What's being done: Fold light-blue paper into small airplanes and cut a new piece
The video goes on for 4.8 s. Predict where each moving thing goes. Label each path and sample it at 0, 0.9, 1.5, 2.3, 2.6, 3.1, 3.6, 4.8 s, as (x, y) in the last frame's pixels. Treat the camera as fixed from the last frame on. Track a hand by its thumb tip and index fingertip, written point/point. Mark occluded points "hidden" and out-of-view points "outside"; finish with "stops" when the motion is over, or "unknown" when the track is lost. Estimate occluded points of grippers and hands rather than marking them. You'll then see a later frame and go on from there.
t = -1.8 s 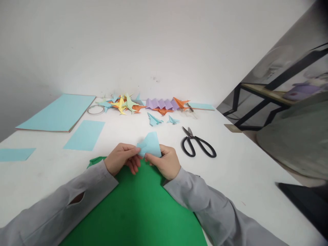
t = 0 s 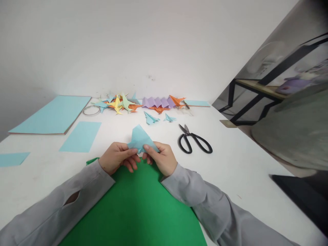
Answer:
left hand: (141, 150)/(138, 159) (142, 152)/(138, 159) (143, 153)/(139, 159) (142, 151)/(135, 157) (143, 153)/(136, 159) (145, 155)/(139, 160) (146, 159)/(141, 161) (144, 154)/(139, 160)
right hand: (144, 145)/(144, 156) (140, 149)/(144, 156) (140, 151)/(143, 156) (141, 149)/(144, 154) (140, 149)/(143, 157) (140, 151)/(144, 158) (140, 151)/(143, 159) (143, 148)/(144, 158)

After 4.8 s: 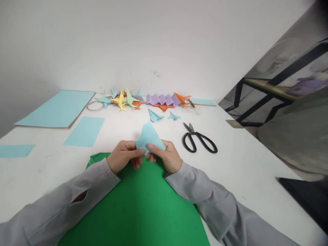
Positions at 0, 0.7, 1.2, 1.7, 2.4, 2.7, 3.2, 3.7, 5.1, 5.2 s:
partly folded light-blue paper airplane: (149, 138) (147, 135) (149, 146) (149, 145) (151, 141) (149, 140) (150, 141) stops
left hand: (148, 151)/(143, 156) (145, 146)/(143, 153) (151, 165)/(145, 171) (152, 162)/(145, 171) (151, 159)/(147, 164) (150, 156)/(147, 164) (148, 150)/(143, 159) (148, 150)/(141, 162) (146, 148)/(138, 159) (148, 152)/(139, 159)
right hand: (147, 144)/(148, 154) (146, 145)/(151, 158) (141, 153)/(143, 171) (146, 145)/(152, 166) (141, 153)/(148, 166) (143, 152)/(151, 167) (143, 151)/(157, 167) (137, 159)/(146, 169) (144, 146)/(149, 166) (146, 144)/(149, 165)

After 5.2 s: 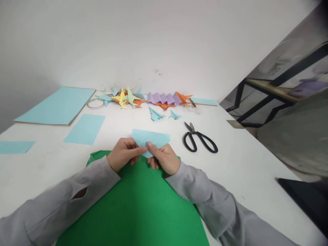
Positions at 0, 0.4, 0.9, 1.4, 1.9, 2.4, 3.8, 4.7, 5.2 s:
partly folded light-blue paper airplane: (150, 141) (149, 141) (146, 138) (145, 141) (147, 138) (148, 139) (151, 139) (151, 134) (149, 136)
left hand: (149, 150)/(140, 157) (152, 157)/(149, 163) (151, 152)/(141, 165) (144, 143)/(143, 160) (149, 148)/(142, 159) (146, 142)/(141, 161) (151, 154)/(147, 161) (147, 148)/(142, 152) (144, 146)/(139, 152)
right hand: (147, 142)/(149, 163) (147, 143)/(153, 163) (146, 143)/(150, 162) (141, 148)/(151, 164) (144, 145)/(148, 160) (140, 154)/(148, 165) (148, 141)/(150, 160) (149, 140)/(150, 156) (152, 137)/(151, 150)

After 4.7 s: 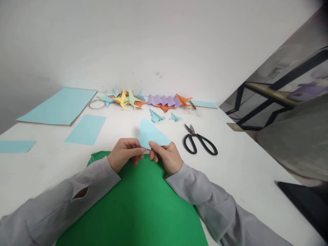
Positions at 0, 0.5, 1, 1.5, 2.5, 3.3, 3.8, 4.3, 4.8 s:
partly folded light-blue paper airplane: (151, 135) (149, 137) (145, 145) (145, 141) (142, 137) (150, 144) (149, 156) (147, 154) (151, 149)
left hand: (148, 149)/(143, 153) (145, 147)/(140, 154) (145, 144)/(142, 157) (148, 147)/(141, 157) (146, 145)/(138, 152) (147, 148)/(142, 153) (146, 147)/(136, 155) (143, 142)/(140, 151) (142, 147)/(144, 131)
right hand: (149, 141)/(150, 157) (153, 138)/(152, 152) (142, 153)/(150, 160) (144, 148)/(149, 156) (147, 144)/(148, 155) (147, 147)/(147, 151) (147, 146)/(149, 151) (149, 143)/(149, 151) (152, 140)/(151, 146)

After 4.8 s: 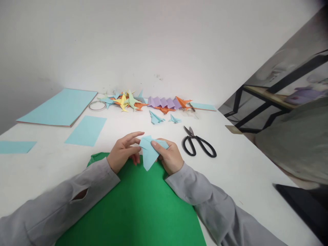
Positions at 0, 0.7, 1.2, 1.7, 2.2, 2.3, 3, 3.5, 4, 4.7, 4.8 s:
partly folded light-blue paper airplane: (151, 150) (153, 144) (148, 155) (145, 157) (146, 151) (148, 155) (144, 171) (145, 160) (144, 153) stops
left hand: (142, 148)/(144, 133) (145, 144)/(145, 146) (144, 144)/(141, 151) (142, 140)/(138, 154) (143, 143)/(139, 148) (145, 146)/(140, 151) (148, 158)/(141, 161) (144, 147)/(144, 150) (142, 145)/(142, 139) (142, 148)/(136, 128) (142, 148)/(135, 128)
right hand: (152, 142)/(151, 148) (162, 134)/(151, 143) (146, 149)/(147, 155) (144, 152)/(149, 160) (161, 135)/(157, 148) (162, 135)/(155, 145) (144, 155)/(148, 161) (147, 148)/(150, 156) (149, 146)/(147, 146) (149, 148)/(149, 138) (149, 148)/(149, 138)

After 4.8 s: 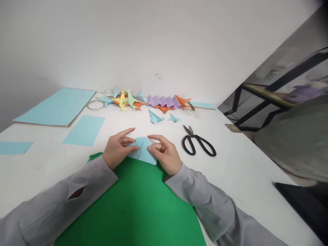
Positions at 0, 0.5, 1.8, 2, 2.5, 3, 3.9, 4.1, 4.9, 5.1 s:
left hand: (141, 148)/(134, 128) (141, 148)/(134, 129) (141, 149)/(136, 140) (141, 148)/(138, 136) (140, 145)/(140, 137) (140, 145)/(141, 142) (142, 149)/(141, 144) (143, 148)/(141, 146) (143, 147)/(141, 149) (143, 147)/(140, 144)
right hand: (148, 148)/(148, 138) (147, 147)/(147, 138) (147, 148)/(150, 144) (147, 148)/(151, 145) (149, 145)/(152, 146) (148, 147)/(147, 145) (146, 149)/(146, 146) (144, 151)/(146, 147) (145, 148)/(150, 149) (146, 147)/(150, 147)

